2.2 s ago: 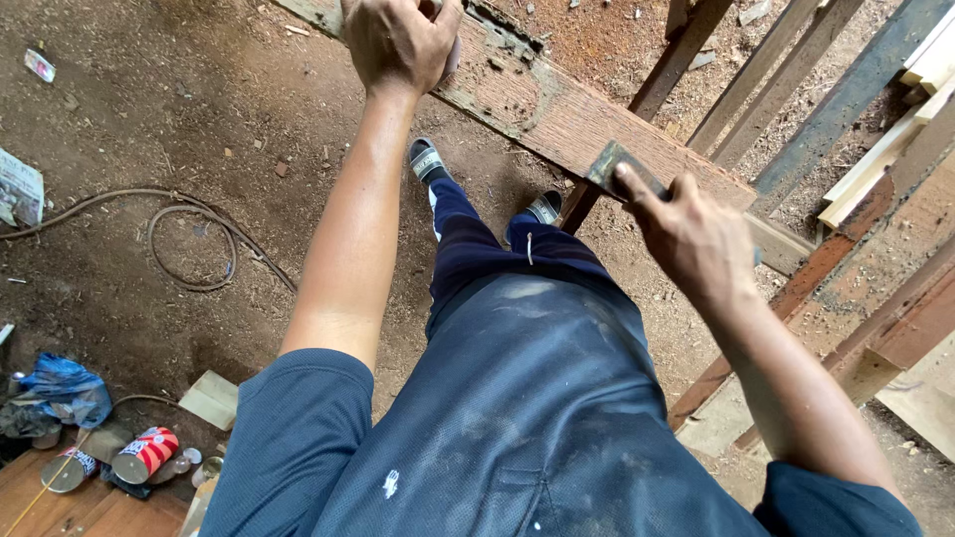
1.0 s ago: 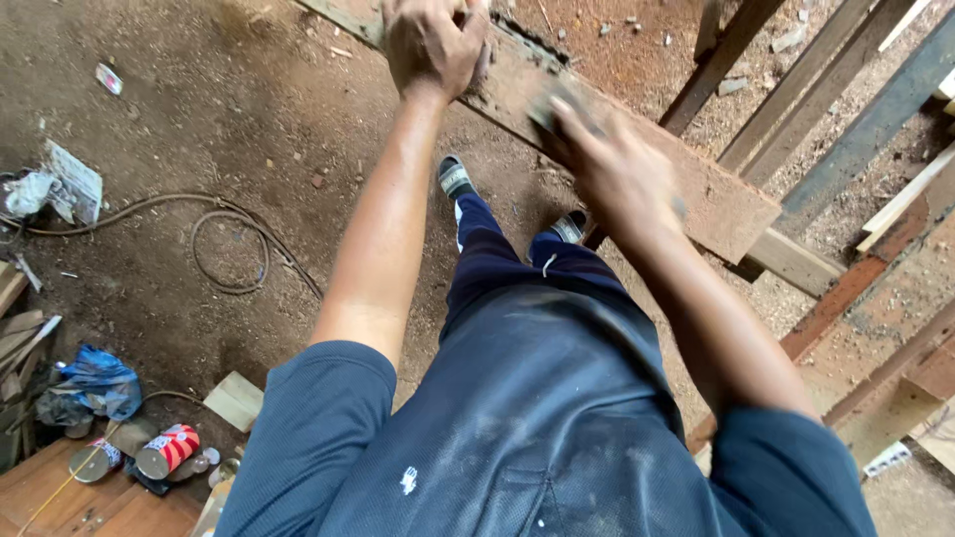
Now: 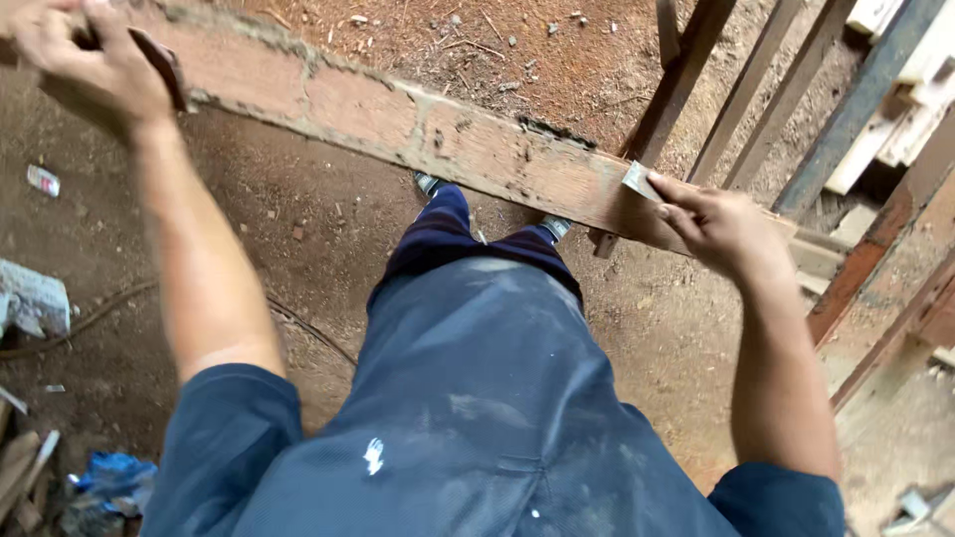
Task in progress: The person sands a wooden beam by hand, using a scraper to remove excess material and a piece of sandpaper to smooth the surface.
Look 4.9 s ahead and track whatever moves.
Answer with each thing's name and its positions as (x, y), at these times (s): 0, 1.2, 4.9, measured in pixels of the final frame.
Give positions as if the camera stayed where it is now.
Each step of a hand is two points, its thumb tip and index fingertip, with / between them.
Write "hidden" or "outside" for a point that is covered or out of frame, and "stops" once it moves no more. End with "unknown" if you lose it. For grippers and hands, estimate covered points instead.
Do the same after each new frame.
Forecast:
metal scraper with blue and black handle: (668, 197) (629, 175) (304, 70)
piece of brown sandpaper: (157, 63) (213, 66) hidden
left hand: outside/(132, 41) outside/(171, 32) unknown
right hand: (656, 212)/(649, 180) (618, 172)/(608, 158) (304, 71)/(258, 47)

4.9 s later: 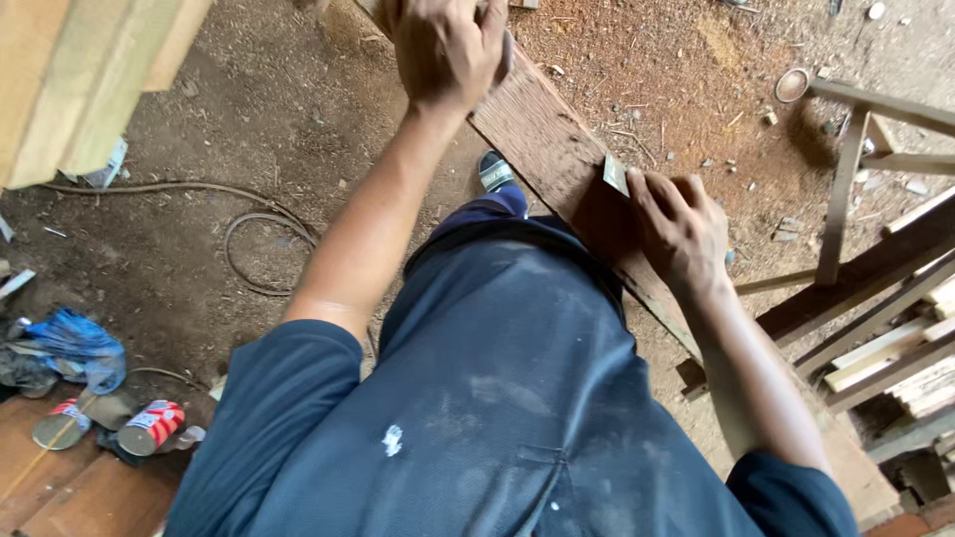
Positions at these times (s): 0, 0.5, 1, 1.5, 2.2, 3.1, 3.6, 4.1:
metal scraper with blue and black handle: (645, 197) (701, 221) (832, 506) (793, 442) (810, 452) (767, 352) (759, 361) (771, 411)
piece of brown sandpaper: hidden (510, 65) (598, 174) (674, 267) (654, 252) (636, 248) (656, 256) (662, 254)
right hand: (637, 192)/(625, 163) (697, 208)/(683, 193) (804, 493)/(826, 476) (749, 424)/(753, 400) (791, 431)/(796, 414) (739, 341)/(752, 315) (729, 355)/(724, 335) (762, 399)/(747, 365)

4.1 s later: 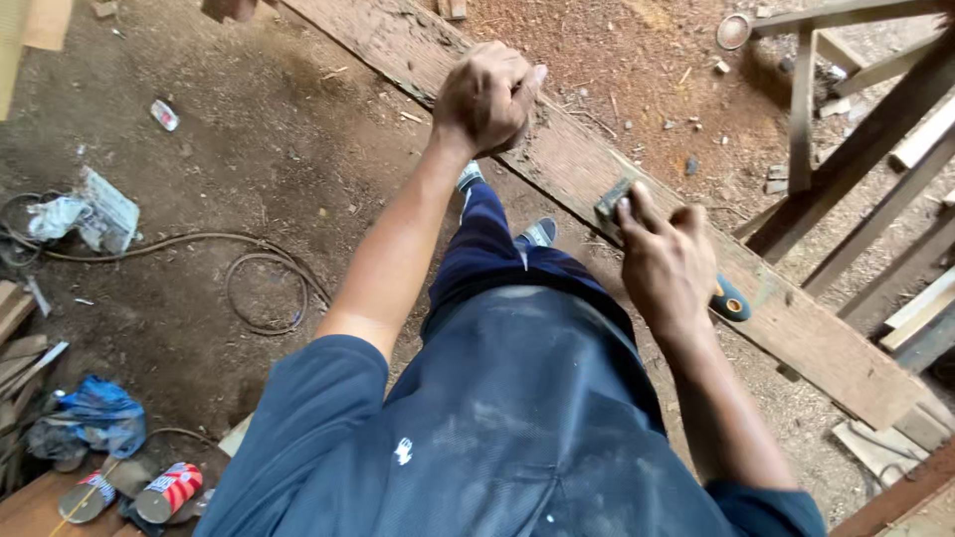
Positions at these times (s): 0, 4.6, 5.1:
metal scraper with blue and black handle: (657, 242) (483, 192) (427, 156)
right hand: (644, 233)/(622, 204) (458, 196)/(415, 167) (419, 168)/(370, 130)

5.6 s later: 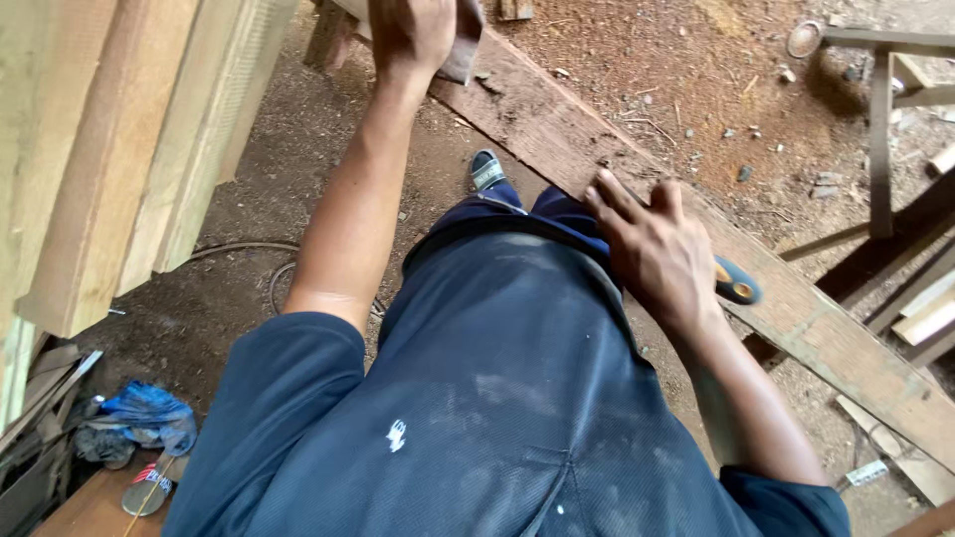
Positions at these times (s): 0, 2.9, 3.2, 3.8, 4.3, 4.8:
metal scraper with blue and black handle: (664, 236) (576, 201) (638, 203) (654, 211) (553, 172) (456, 104)
piece of brown sandpaper: (464, 42) (427, 57) (426, 68) (386, 94) (403, 78) (389, 88)
left hand: outside outside outside/(400, 23) (379, 21)/(378, 55) (414, 7)/(420, 30) (362, 14)/(418, 12)
right hand: (620, 234)/(594, 200) (561, 225)/(574, 179) (616, 226)/(641, 194) (678, 239)/(669, 208) (562, 203)/(546, 167) (464, 145)/(452, 99)

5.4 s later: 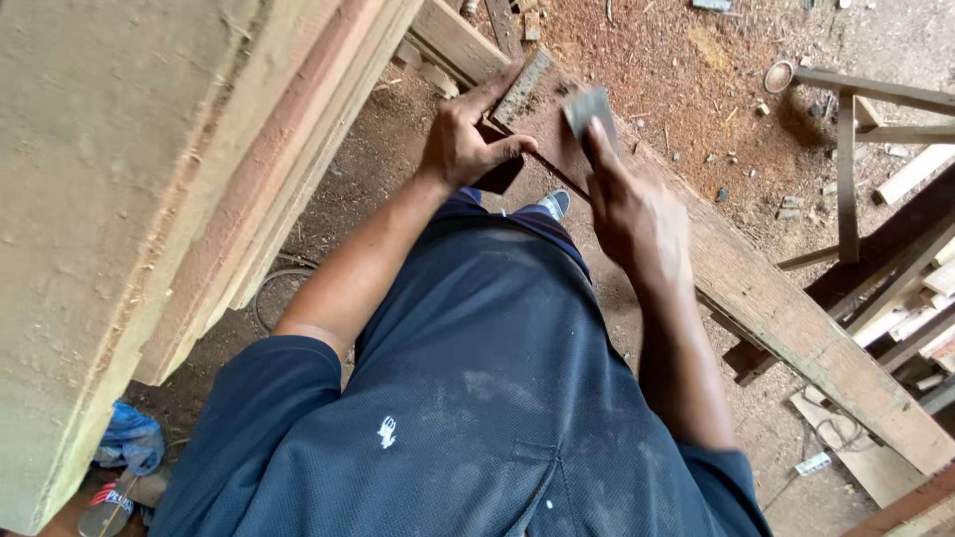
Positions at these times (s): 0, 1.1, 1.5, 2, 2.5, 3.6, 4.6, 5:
metal scraper with blue and black handle: (600, 137) (547, 161) (559, 116) (787, 246) (802, 235) (814, 243) (791, 252) (792, 250)
piece of brown sandpaper: (498, 161) (495, 149) (492, 150) (686, 180) (636, 58) (655, 64) (652, 109) (673, 32)
left hand: (527, 149)/(517, 65) (527, 136)/(510, 72) (506, 133)/(488, 79) (667, 195)/(677, 207) (636, 86)/(647, 94) (702, 151)/(714, 149) (694, 119)/(698, 125) (676, 105)/(677, 118)
right hand: (595, 178)/(599, 129) (542, 184)/(542, 133) (556, 167)/(596, 94) (808, 238)/(811, 222) (818, 239)/(816, 214) (825, 233)/(832, 209) (788, 237)/(798, 207) (782, 243)/(801, 210)

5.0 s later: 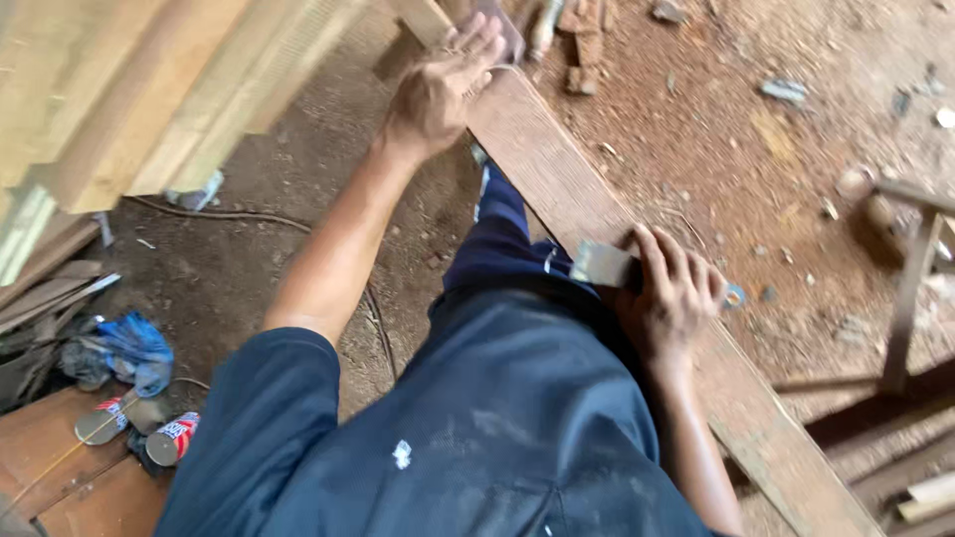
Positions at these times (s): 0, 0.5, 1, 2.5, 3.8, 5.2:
metal scraper with blue and black handle: (634, 273) (634, 268) (637, 268) outside outside (511, 32)
piece of brown sandpaper: (497, 33) (558, 177) (472, 38) (595, 169) (530, 102) (667, 335)
left hand: (508, 105)/(518, 120) (531, 147)/(538, 166) (473, 84)/(491, 69) outside outside (477, 0)/(452, 4)
right hand: (628, 265)/(644, 231) (632, 255)/(641, 227) (638, 255)/(647, 223) (513, 133)/(566, 128) (517, 105)/(583, 100) (664, 274)/(731, 287)

